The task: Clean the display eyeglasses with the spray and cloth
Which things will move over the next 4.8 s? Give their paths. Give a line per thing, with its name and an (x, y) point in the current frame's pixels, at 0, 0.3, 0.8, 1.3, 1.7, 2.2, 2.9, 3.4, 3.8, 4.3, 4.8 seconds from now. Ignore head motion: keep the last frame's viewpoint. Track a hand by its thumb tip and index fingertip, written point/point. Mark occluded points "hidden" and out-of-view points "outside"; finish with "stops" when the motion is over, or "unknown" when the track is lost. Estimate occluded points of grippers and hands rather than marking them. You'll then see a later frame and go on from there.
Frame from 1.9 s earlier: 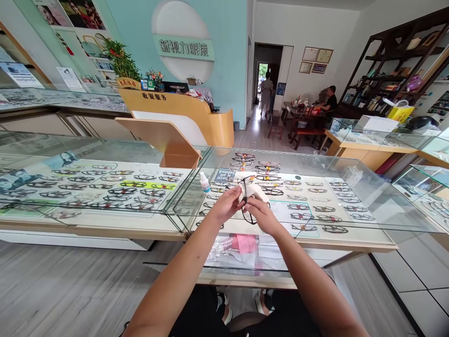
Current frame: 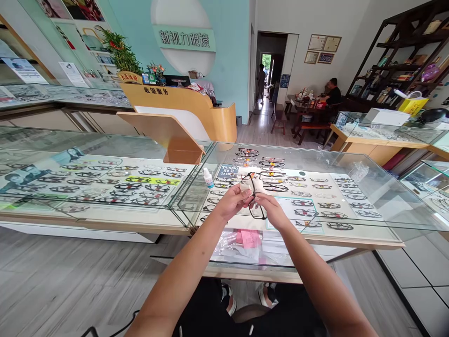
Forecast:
left hand: (252, 191)/(247, 195) (251, 186)/(247, 193) (251, 190)/(251, 185) (245, 181)/(247, 189) (252, 188)/(248, 192) (253, 194)/(251, 187) (252, 193)/(250, 191) (251, 193)/(249, 187) (245, 183)/(246, 188) (246, 182)/(248, 192) (247, 182)/(247, 191)

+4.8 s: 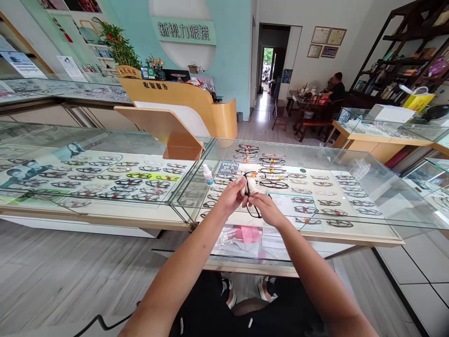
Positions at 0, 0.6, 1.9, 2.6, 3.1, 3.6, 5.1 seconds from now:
black-framed eyeglasses: (250, 195) (270, 181) (263, 182) stops
beige cleaning cloth: (247, 184) (252, 183) (258, 197) (259, 203) (258, 204) (259, 206) (259, 200)
left hand: (247, 179)/(247, 188) (247, 177)/(253, 178) (256, 188)/(260, 194) (256, 189)/(261, 188) (256, 188)/(259, 191) (259, 193)/(259, 192) (263, 193)/(264, 189)
right hand: (249, 198)/(246, 209) (274, 183)/(265, 187) (262, 186)/(253, 187) (260, 187)/(252, 188) (258, 188)/(251, 191) (259, 186)/(254, 196) (265, 183)/(255, 189)

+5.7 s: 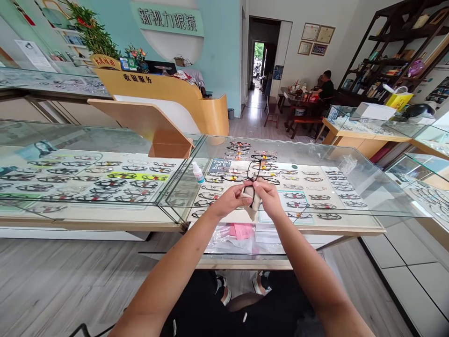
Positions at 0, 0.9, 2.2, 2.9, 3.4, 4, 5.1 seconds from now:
black-framed eyeglasses: (251, 182) (252, 181) (261, 179) (253, 179) (251, 179) (287, 196) (282, 183)
beige cleaning cloth: (252, 202) (251, 201) (246, 199) (253, 204) (249, 201) (198, 226) (198, 226)
left hand: (251, 200)/(255, 187) (253, 193)/(256, 184) (251, 190)/(249, 188) (253, 194)/(254, 194) (250, 186)/(255, 188) (222, 183)/(216, 190) (259, 196)/(243, 146)
right hand: (254, 183)/(245, 189) (255, 181)/(247, 190) (264, 177)/(254, 181) (254, 183)/(246, 186) (252, 183)/(244, 189) (285, 185)/(278, 196) (283, 169)/(279, 192)

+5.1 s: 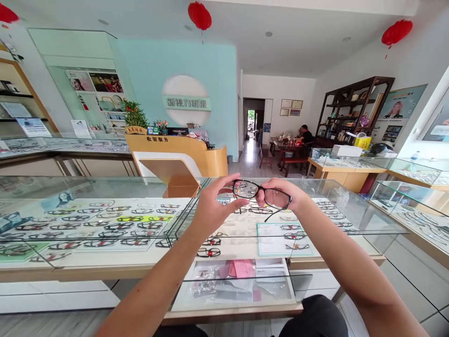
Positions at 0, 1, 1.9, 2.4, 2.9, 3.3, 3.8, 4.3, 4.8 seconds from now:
black-framed eyeglasses: (261, 193) (250, 150) (251, 152) (252, 151) (252, 150) (249, 154) (252, 161) stops
left hand: (249, 199)/(240, 176) (241, 156)/(225, 140) (248, 160)/(223, 142) (239, 162)/(222, 145) (241, 167)/(218, 139) (238, 170)/(219, 144) (244, 174)/(226, 151) (241, 171)/(227, 155) (244, 172)/(228, 158)
right hand: (260, 185)/(260, 198) (266, 158)/(279, 143) (268, 159)/(274, 146) (265, 158)/(279, 141) (265, 162)/(282, 136) (261, 165)/(278, 139) (265, 169)/(275, 150) (261, 171)/(274, 151) (264, 170)/(274, 156)

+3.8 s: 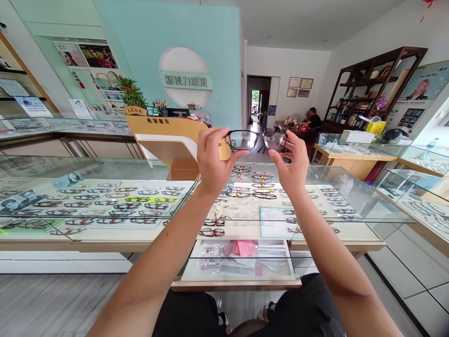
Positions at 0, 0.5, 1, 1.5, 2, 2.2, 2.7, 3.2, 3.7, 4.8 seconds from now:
black-framed eyeglasses: (258, 141) (257, 143) (258, 144) (255, 162) (250, 180) (249, 182) (248, 181) (245, 182) (251, 180) (242, 178)
left hand: (248, 156)/(229, 129) (245, 153)/(229, 135) (249, 154)/(231, 138) (243, 171)/(228, 156) (241, 190)/(230, 179) (242, 192)/(232, 181) (240, 189)/(232, 178) (238, 188)/(229, 178) (242, 188)/(240, 195) (237, 179)/(238, 179)
right hand: (272, 152)/(285, 130) (268, 153)/(283, 131) (271, 153)/(282, 137) (281, 160)/(281, 148) (270, 175)/(261, 175) (269, 178)/(259, 181) (266, 181)/(262, 186) (259, 184)/(259, 190) (266, 182)/(265, 188) (246, 198)/(252, 208)

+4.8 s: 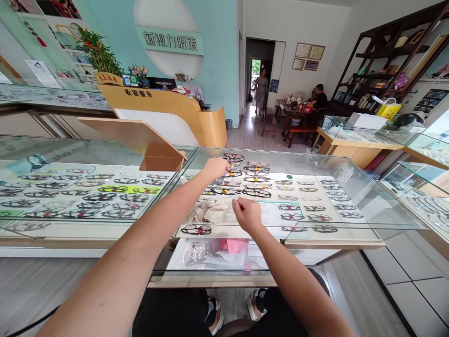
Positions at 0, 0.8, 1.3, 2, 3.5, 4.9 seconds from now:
thin pinkish-framed eyeglasses: (233, 165) (233, 165) (233, 165) (233, 164) (236, 159) (240, 191)
left hand: (226, 173)/(228, 172) (228, 175)/(227, 174) (226, 177)/(227, 175) (231, 171)/(229, 169) (235, 163)/(234, 166) (238, 193)/(236, 194)
right hand: (234, 201)/(240, 213) (228, 204)/(235, 215) (228, 204)/(235, 215) (227, 205)/(235, 215) (244, 190)/(249, 203) (254, 193)/(253, 196)

